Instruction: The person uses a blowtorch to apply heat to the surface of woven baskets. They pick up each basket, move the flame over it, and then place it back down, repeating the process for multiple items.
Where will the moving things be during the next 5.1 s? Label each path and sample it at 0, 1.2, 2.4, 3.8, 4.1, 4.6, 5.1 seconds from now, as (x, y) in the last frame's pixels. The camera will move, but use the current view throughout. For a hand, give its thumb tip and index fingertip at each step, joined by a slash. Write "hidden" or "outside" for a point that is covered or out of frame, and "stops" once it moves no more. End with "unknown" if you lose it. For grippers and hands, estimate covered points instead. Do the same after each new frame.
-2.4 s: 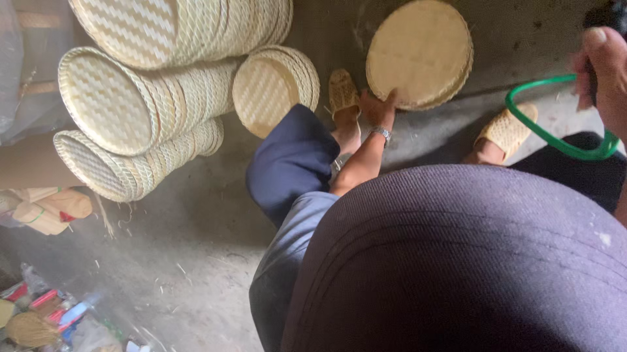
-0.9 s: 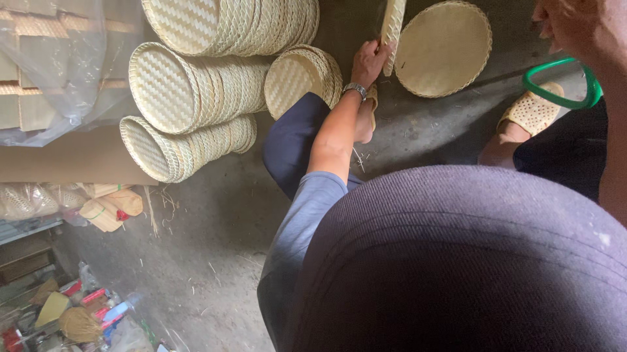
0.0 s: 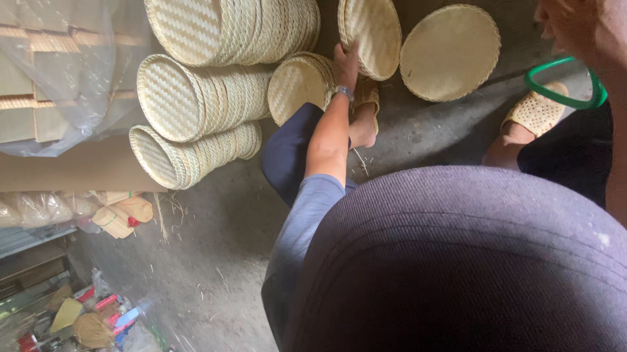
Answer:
gas blowtorch with green hose: hidden hidden (483, 25) (504, 6) (498, 6) (490, 4) (448, 35)
round woven bamboo basket: (374, 34) (438, 45) (329, 9) (356, 21) (358, 27) (364, 32) (376, 39)
round woven bamboo basket: (364, 35) (441, 58) (354, 152) stops
left hand: (357, 40)/(350, 46) (401, 80)/(407, 79) (300, 39)/(300, 28) (315, 41)/(316, 47) (316, 42)/(317, 45) (325, 38)/(323, 48) (342, 40)/(337, 40)
right hand: (553, 10)/(548, 27) outside/(560, 17) (491, 61)/(519, 60) (516, 38)/(531, 53) (510, 38)/(531, 58) (501, 38)/(515, 46) (471, 62)/(485, 63)

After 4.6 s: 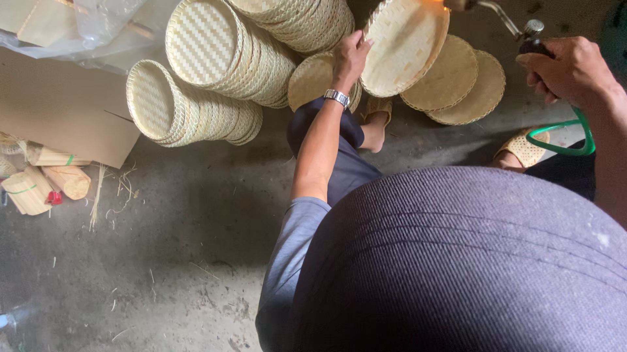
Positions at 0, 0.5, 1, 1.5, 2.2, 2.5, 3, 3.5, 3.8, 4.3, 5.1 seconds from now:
gas blowtorch with green hose: (521, 34) (488, 48) (514, 44) (480, 54) (527, 26) (531, 28) (557, 15) (545, 26) (492, 63) (511, 57) (510, 67)
round woven bamboo basket: (405, 44) (414, 52) (424, 55) (428, 35) (410, 27) (434, 20) (463, 37) (455, 74) (426, 59) (411, 52) (399, 43)
left hand: (371, 39)/(365, 48) (387, 44)/(380, 44) (391, 52)/(387, 54) (388, 62)/(386, 58) (379, 62)/(374, 56) (399, 70)/(400, 63) (425, 85)/(427, 96) (388, 65)/(397, 54) (382, 62)/(383, 56) (372, 61)/(369, 55) (360, 56)/(358, 54)
right hand: (525, 61)/(531, 71) (502, 71)/(508, 78) (518, 70)/(530, 84) (493, 81)/(501, 89) (524, 58)/(538, 59) (506, 52)/(522, 65) (524, 48)/(529, 47) (529, 54)/(537, 61) (500, 87)/(509, 86) (511, 81)/(528, 95) (517, 91)/(536, 109)

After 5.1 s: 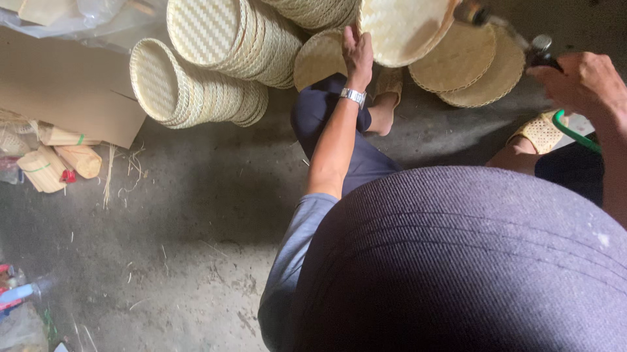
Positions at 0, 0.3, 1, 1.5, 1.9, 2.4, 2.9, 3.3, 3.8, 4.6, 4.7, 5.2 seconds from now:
gas blowtorch with green hose: (527, 46) (501, 70) (507, 54) outside (546, 9) outside (573, 36) (523, 37) (517, 34) (527, 27) (526, 29) (506, 65)
round woven bamboo basket: (408, 20) (389, 30) (387, 17) (410, 4) outside (443, 41) (446, 64) (417, 31) (403, 25) (414, 25) (415, 25) (394, 16)
left hand: (365, 34)/(363, 32) (360, 35)/(359, 34) (357, 34)/(358, 32) (363, 34)/(363, 35) (360, 28)/(362, 27) (406, 52)/(407, 30) (426, 74)/(420, 72) (402, 25)/(406, 26) (368, 18)/(377, 9) (383, 26)/(391, 14) (385, 28)/(392, 15) (357, 21)/(360, 13)
right hand: (534, 73)/(553, 92) (514, 91)/(526, 110) (517, 77)/(523, 90) (550, 27)/(554, 48) (546, 36)/(555, 62) (542, 18)/(549, 38) (566, 53)/(569, 83) (525, 62)/(536, 81) (530, 59)/(536, 80) (537, 56)/(541, 75) (535, 57)/(541, 76) (519, 86)/(532, 108)

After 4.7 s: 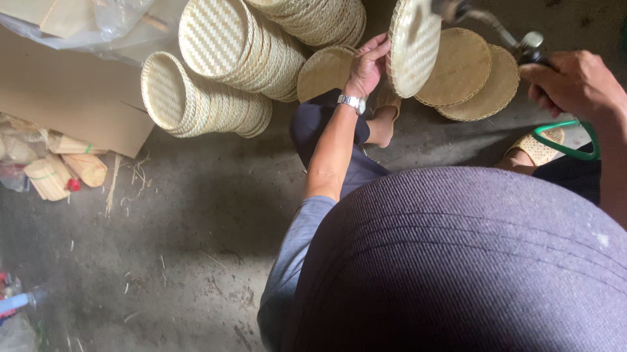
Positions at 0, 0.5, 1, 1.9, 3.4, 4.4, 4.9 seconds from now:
gas blowtorch with green hose: (517, 46) (500, 79) (531, 59) (504, 59) hidden hidden (594, 20)
round woven bamboo basket: (414, 41) (395, 33) (388, 15) (415, 28) (353, 80) (320, 72) (320, 72)
round woven bamboo basket: (453, 67) (453, 67) (453, 67) (453, 67) (453, 67) (453, 67) outside
left hand: (385, 43)/(392, 32) (359, 37)/(362, 30) (342, 32)/(344, 24) (380, 31)/(384, 19) (342, 90)/(349, 85) (410, 95)/(395, 85) (419, 90)/(405, 97)
right hand: (527, 71)/(533, 90) (513, 99)/(526, 121) (536, 79)/(542, 105) (525, 75)/(539, 94) unknown

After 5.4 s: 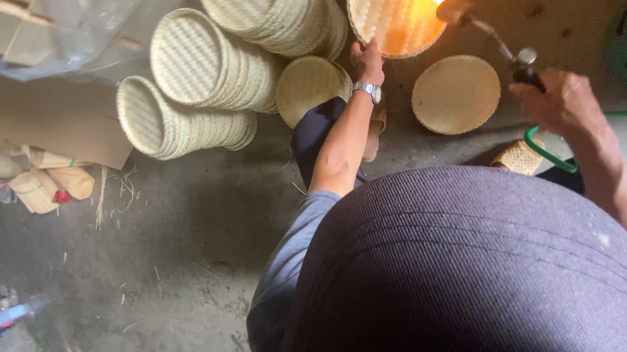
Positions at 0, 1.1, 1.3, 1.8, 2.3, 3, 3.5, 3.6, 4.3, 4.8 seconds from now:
gas blowtorch with green hose: (515, 61) (537, 35) (543, 35) (494, 29) (511, 54) (540, 27) (562, 9) (574, 14) (520, 54) (499, 58)
round woven bamboo basket: (397, 15) outside (397, 10) (405, 38) (396, 24) (411, 11) (450, 43) (459, 60) (422, 69) (403, 57)
left hand: (374, 38)/(372, 44) (351, 8)/(351, 6) (354, 17)/(351, 16) (366, 33)/(362, 35) (358, 29)/(359, 24) (384, 62)/(382, 58) (402, 81)/(397, 73) (380, 64)/(372, 44) (384, 57)/(383, 54) (368, 53)/(366, 51)
right hand: (515, 89)/(529, 106) (535, 64)/(542, 86) (541, 63)/(546, 84) (504, 58)/(514, 76) (503, 82)/(509, 99) (508, 50)/(510, 66) (522, 49)/(536, 47) (534, 54)/(550, 52) (520, 83)/(532, 91) (499, 86)/(515, 100)

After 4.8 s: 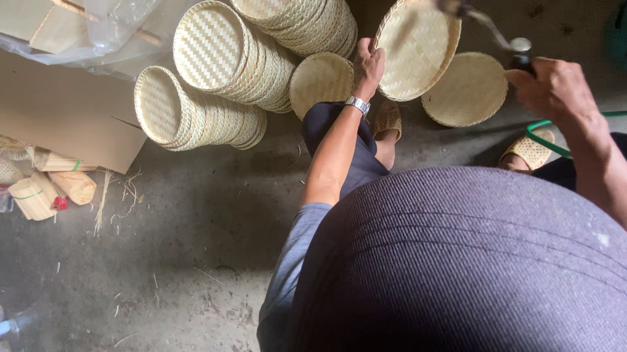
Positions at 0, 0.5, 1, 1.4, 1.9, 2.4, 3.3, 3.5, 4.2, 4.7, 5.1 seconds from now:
gas blowtorch with green hose: (509, 49) (509, 43) (525, 63) (524, 67) (515, 28) (555, 16) (535, 19) (500, 37) (565, 52) (492, 69) (503, 72)
round woven bamboo basket: (417, 47) (415, 42) (413, 31) (407, 20) (425, 14) (407, 20) (418, 27) (440, 40) (450, 83) (420, 39) (395, 23)
left hand: (380, 47)/(377, 46) (377, 47)/(375, 40) (367, 40)/(368, 39) (362, 43)/(367, 47) (382, 54)/(382, 34) (373, 57)/(371, 48) (382, 58)/(380, 47) (392, 57)/(380, 31) (421, 89)/(418, 83) (374, 38)/(381, 36) (346, 28)/(354, 18)
right hand: (510, 75)/(524, 90) (517, 67)/(530, 87) (527, 82)/(538, 103) (529, 87)/(542, 107) (513, 50)/(513, 67) (546, 39)/(557, 56) (525, 40)/(530, 61) (511, 54)/(518, 73) (558, 70)/(563, 96) (506, 86)/(515, 102) (513, 97)/(524, 115)

